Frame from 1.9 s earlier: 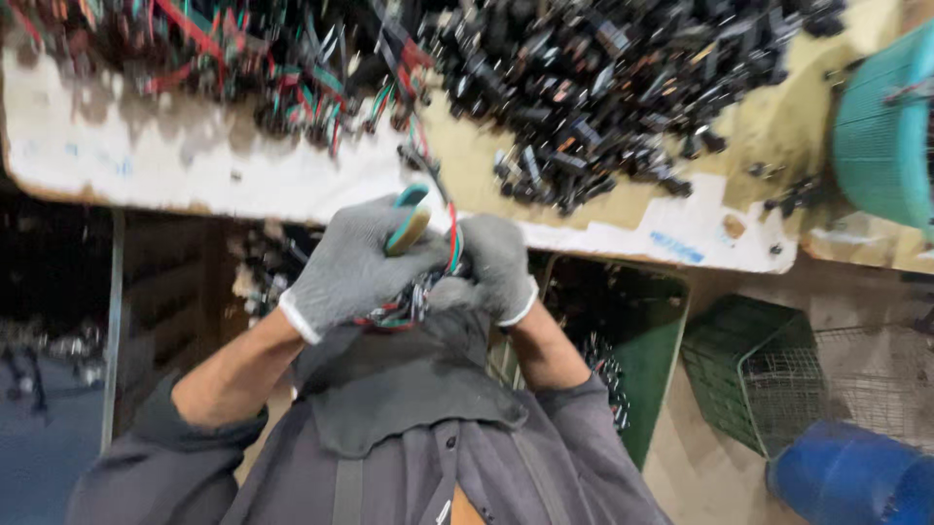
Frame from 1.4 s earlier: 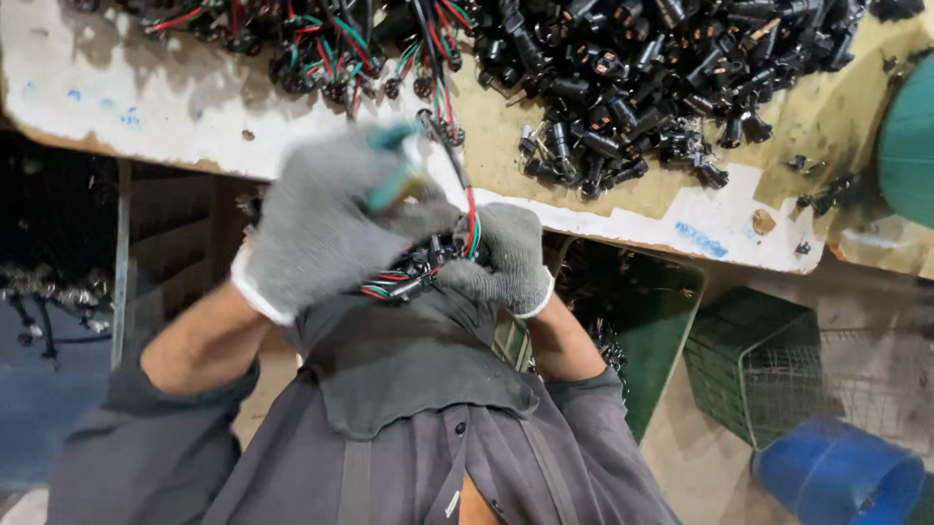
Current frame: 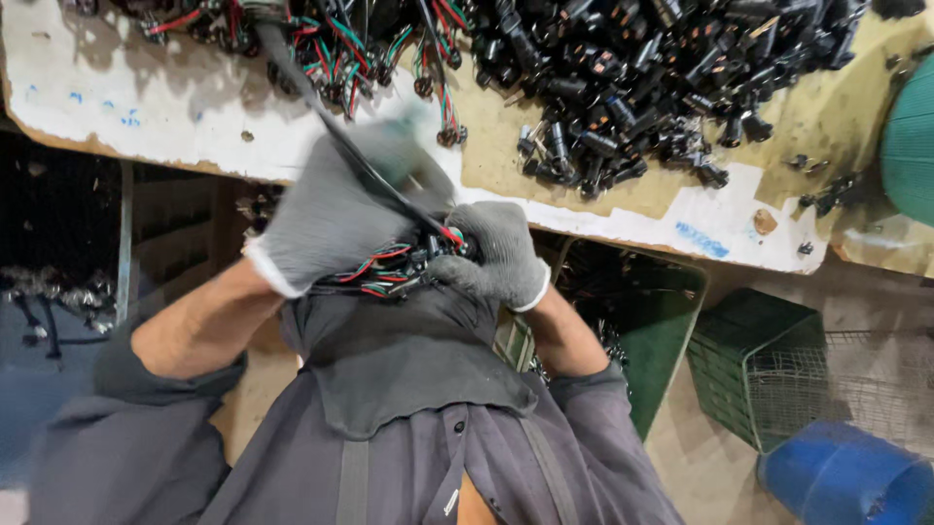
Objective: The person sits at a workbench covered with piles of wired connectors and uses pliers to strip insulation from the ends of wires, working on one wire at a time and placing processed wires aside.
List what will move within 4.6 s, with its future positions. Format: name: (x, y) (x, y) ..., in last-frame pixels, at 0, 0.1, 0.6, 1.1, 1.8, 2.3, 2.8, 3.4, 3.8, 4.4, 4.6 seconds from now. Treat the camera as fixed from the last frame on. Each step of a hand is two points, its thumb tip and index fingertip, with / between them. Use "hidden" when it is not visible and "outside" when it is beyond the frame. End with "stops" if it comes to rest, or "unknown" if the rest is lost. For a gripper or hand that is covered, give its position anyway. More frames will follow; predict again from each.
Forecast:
teal and yellow handled pliers: (394, 149) (277, 93) (350, 257) (392, 364) (337, 140) (378, 116) (400, 200) (347, 263) (451, 122) (410, 161) (361, 132)
black cable with red and green wires: (358, 163) (421, 231) (445, 352) (340, 474) hidden hidden hidden hidden hidden hidden hidden
black cable with red and green wires: hidden hidden hidden hidden (375, 87) (381, 42) (475, 130) (401, 175) (366, 262) hidden hidden
black cable with red and green wires: hidden hidden hidden hidden hidden hidden hidden hidden (427, 65) (409, 105) (423, 99)
black cylindrical switch housing: hidden hidden hidden hidden hidden (566, 127) (468, 245) (442, 262) (427, 272) hidden hidden
black cylindrical switch housing: hidden hidden hidden hidden hidden hidden (547, 173) (547, 173) (547, 173) (553, 169) (526, 196)
left hand: (415, 180)/(413, 170) (382, 153)/(393, 162) (421, 351)/(429, 334) (434, 347)/(454, 317) (382, 162)/(366, 149) (405, 147)/(382, 112) (432, 240)/(438, 201) (410, 341)/(424, 321) (455, 144)/(450, 129) (412, 184)/(417, 163) (415, 177)/(419, 152)
right hand: (430, 276)/(445, 238) (417, 269)/(441, 241) (398, 274)/(391, 229) (393, 302)/(405, 260) (530, 148)/(563, 130) (571, 129)/(570, 106) (436, 288)/(452, 209) (399, 293)/(402, 249) (443, 276)/(442, 242) (549, 173)/(556, 147) (536, 207)/(507, 186)

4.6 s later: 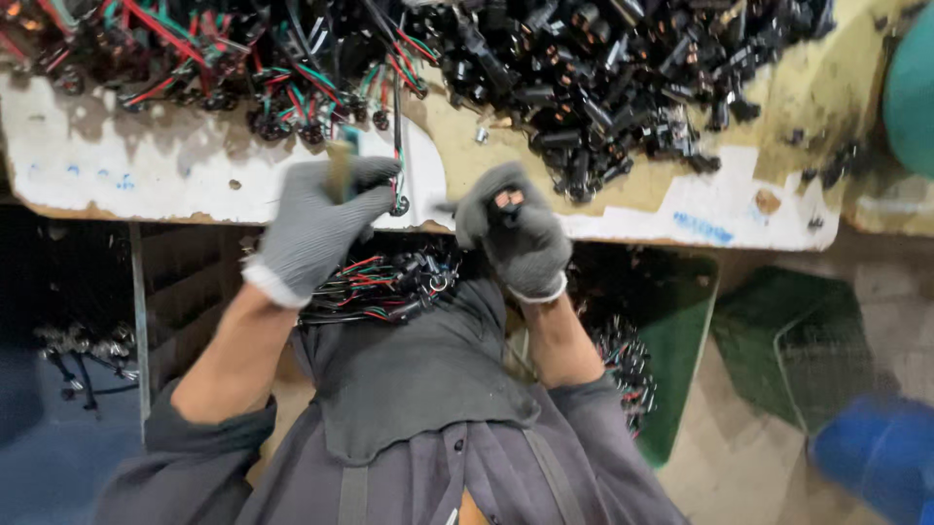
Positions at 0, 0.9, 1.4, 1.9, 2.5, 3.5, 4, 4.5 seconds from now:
teal and yellow handled pliers: (341, 163) (410, 218) (239, 237) (416, 78) (382, 158) (198, 217) (414, 162) (377, 171)
black cable with red and green wires: (397, 124) (390, 170) (406, 188) (339, 270) hidden hidden hidden hidden
black cable with red and green wires: hidden hidden hidden hidden (374, 74) (453, 173) (374, 317) hidden
black cylindrical switch housing: (506, 206) (455, 261) (432, 281) hidden hidden hidden hidden hidden
black cylindrical switch housing: hidden hidden hidden hidden (498, 85) (455, 264) hidden hidden
left hand: (399, 200)/(400, 175) (434, 263)/(426, 240) (363, 290)/(361, 256) (434, 111)/(420, 103) (405, 187)/(381, 166) (325, 249)/(315, 219) (445, 198)/(426, 175) (396, 182)/(390, 167)
right hand: (517, 216)/(487, 198) (419, 300)/(417, 240) (413, 305)/(420, 278) (406, 321)/(405, 277) (475, 99)/(507, 65) (408, 292)/(431, 257) (410, 319)/(398, 285) (459, 84)/(455, 78)

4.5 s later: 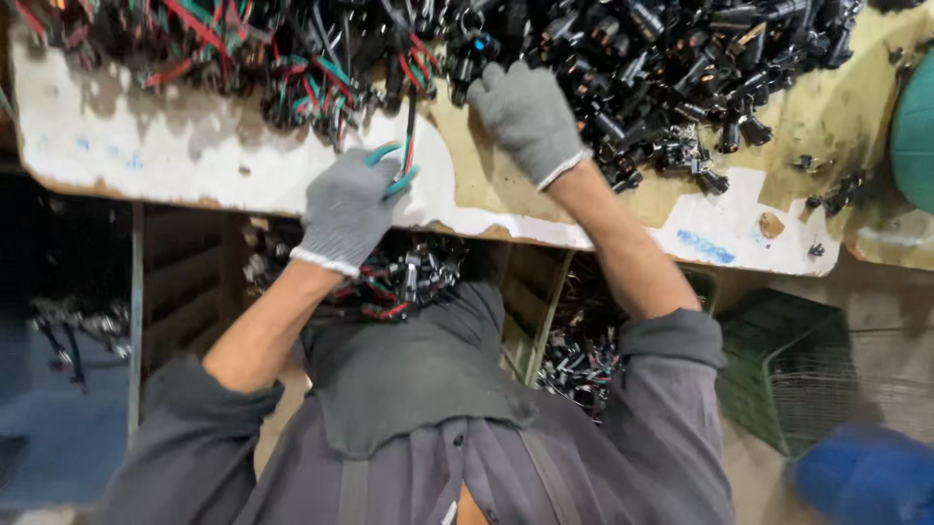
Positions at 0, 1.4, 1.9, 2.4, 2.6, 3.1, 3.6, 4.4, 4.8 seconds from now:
teal and yellow handled pliers: (391, 168) (372, 307) (404, 16) outside (432, 76) (410, 188) (384, 175) (396, 236) (231, 233)
black cable with red and green wires: (412, 105) (396, 204) hidden hidden hidden hidden hidden hidden hidden
black cable with red and green wires: hidden hidden hidden hidden (431, 45) (426, 104) (412, 107) (463, 171) (458, 189)
black cylindrical switch housing: hidden hidden hidden hidden (483, 125) (525, 128) (480, 241) (460, 279) (445, 284)
left hand: (409, 180)/(404, 165) (438, 414)/(439, 381) (443, 3)/(390, 16) outside (449, 96)/(409, 87) (416, 201)/(415, 191) (390, 186)/(392, 174) (445, 260)/(453, 238) (323, 252)/(319, 223)
right hand: (478, 89)/(474, 83) (408, 320)/(414, 286) (422, 166)/(435, 127) (447, 79)/(484, 78) (470, 127)/(499, 117) (505, 120)/(524, 107) (447, 239)/(471, 223) (420, 298)/(425, 234) (412, 298)/(427, 269)

